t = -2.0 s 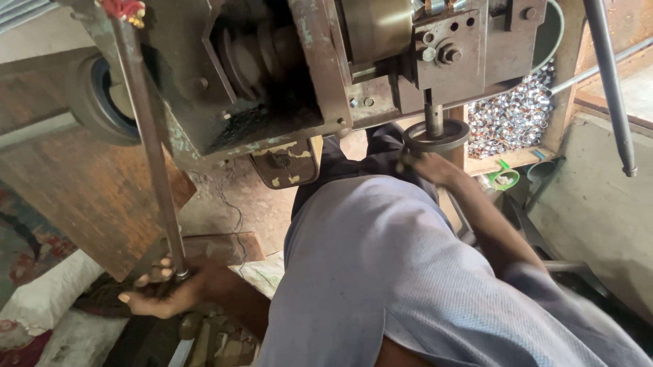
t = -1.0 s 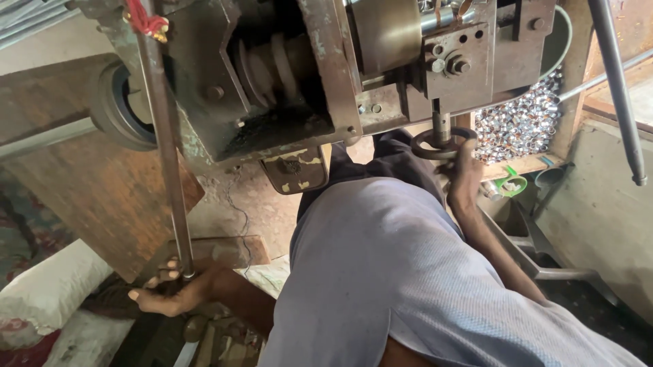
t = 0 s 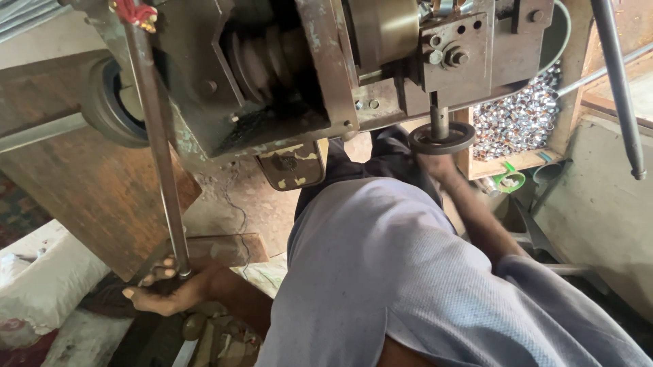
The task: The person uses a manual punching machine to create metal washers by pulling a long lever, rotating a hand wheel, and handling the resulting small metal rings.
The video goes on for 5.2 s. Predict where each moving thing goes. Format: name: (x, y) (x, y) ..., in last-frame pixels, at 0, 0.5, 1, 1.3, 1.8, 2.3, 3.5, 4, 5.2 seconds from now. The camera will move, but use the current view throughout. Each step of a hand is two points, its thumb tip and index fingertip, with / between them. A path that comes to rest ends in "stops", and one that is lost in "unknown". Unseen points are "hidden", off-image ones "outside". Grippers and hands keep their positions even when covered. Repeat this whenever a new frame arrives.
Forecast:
long metal lever with red thread: (158, 141) (168, 138) (158, 139) (162, 139) (161, 139) (163, 138) (156, 141) (162, 139) (161, 127)
left hand: (165, 260)/(125, 294) (182, 259)/(147, 297) (161, 259)/(121, 290) (163, 259)/(124, 290) (163, 261)/(124, 291) (158, 263)/(124, 293) (158, 263)/(121, 294) (144, 280)/(130, 279) (171, 254)/(131, 291)
right hand: (421, 138)/(421, 142) (434, 148)/(423, 141) (452, 146)/(445, 137) (446, 147)/(431, 156) (499, 137)/(466, 157) (440, 145)/(428, 157) (428, 145)/(432, 139) (497, 135)/(462, 149) (430, 160)/(418, 158)

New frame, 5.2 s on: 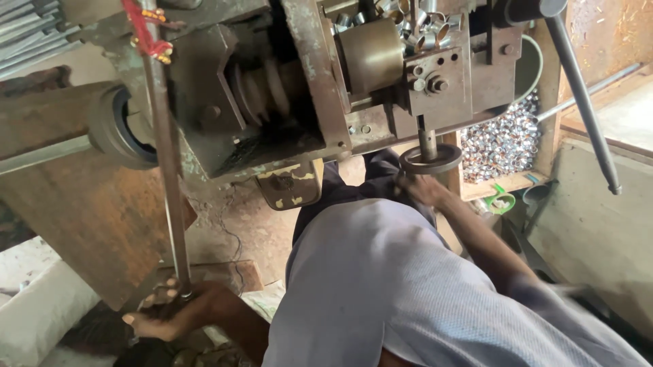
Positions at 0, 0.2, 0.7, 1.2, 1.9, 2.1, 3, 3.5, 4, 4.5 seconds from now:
left hand: (173, 281)/(133, 320) (182, 282)/(144, 320) (161, 286)/(124, 319) (162, 285)/(124, 318) (165, 285)/(125, 319) (164, 285)/(124, 318) (164, 286)/(125, 322) (161, 288)/(127, 321) (159, 290)/(120, 325) (165, 287)/(125, 320)
right hand: (421, 182)/(410, 180) (426, 164)/(419, 159) (425, 168)/(424, 157) (473, 156)/(443, 168) (439, 162)/(426, 181) (419, 159)/(421, 164) (447, 170)/(440, 162) (465, 157)/(440, 154) (482, 152)/(454, 176) (421, 164)/(422, 162)

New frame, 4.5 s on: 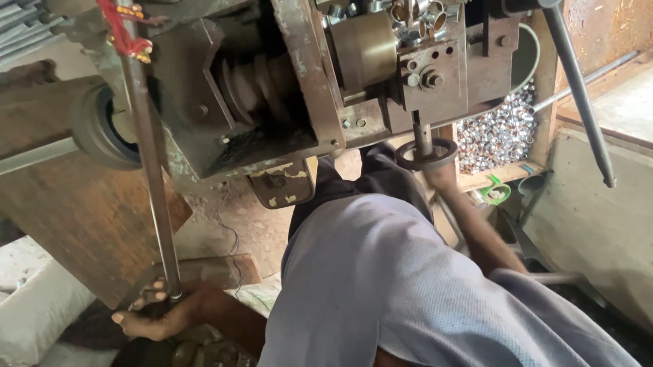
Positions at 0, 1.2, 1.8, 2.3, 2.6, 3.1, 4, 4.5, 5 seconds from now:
left hand: (155, 282)/(115, 317) (149, 283)/(108, 317) (142, 285)/(104, 317) (148, 284)/(111, 316) (152, 283)/(111, 318) (147, 289)/(109, 317) (149, 284)/(110, 318) (149, 290)/(116, 319) (157, 288)/(117, 324)
right hand: (417, 154)/(419, 152) (409, 163)/(403, 167) (474, 145)/(443, 162) (403, 154)/(407, 154) (415, 175)/(410, 170) (404, 172)/(400, 167) (477, 146)/(443, 161) (436, 157)/(426, 177) (413, 173)/(409, 177)

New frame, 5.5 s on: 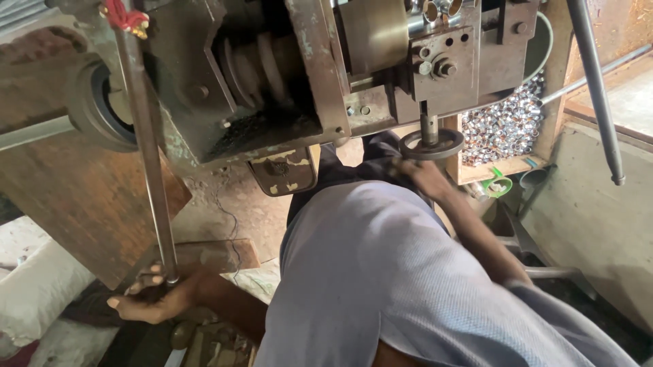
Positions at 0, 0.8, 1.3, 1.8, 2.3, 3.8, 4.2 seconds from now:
left hand: (151, 268)/(109, 301) (146, 268)/(107, 300) (145, 274)/(108, 304) (150, 270)/(111, 301) (162, 267)/(124, 305) (150, 269)/(109, 301) (146, 270)/(110, 301)
right hand: (411, 161)/(413, 155) (474, 140)/(440, 148) (483, 133)/(449, 156) (433, 148)/(431, 148) (415, 149)/(411, 144) (484, 131)/(449, 152) (417, 142)/(418, 145)

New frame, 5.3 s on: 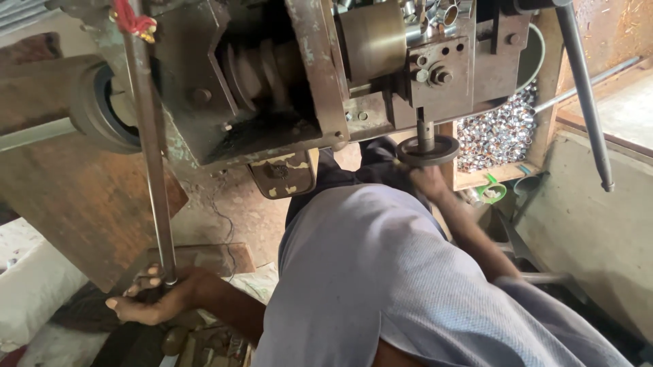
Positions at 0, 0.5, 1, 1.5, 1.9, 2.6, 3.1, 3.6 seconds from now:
left hand: (147, 270)/(109, 303) (143, 274)/(108, 302) (152, 273)/(112, 304) (151, 271)/(112, 303) (160, 272)/(122, 305) (145, 271)/(106, 306) (146, 277)/(114, 300) (149, 270)/(110, 301)
right hand: (406, 157)/(408, 158) (477, 148)/(445, 161) (460, 145)/(433, 160) (434, 176)/(423, 167) (420, 155)/(417, 151) (437, 152)/(422, 155) (481, 145)/(448, 164) (409, 150)/(408, 151)

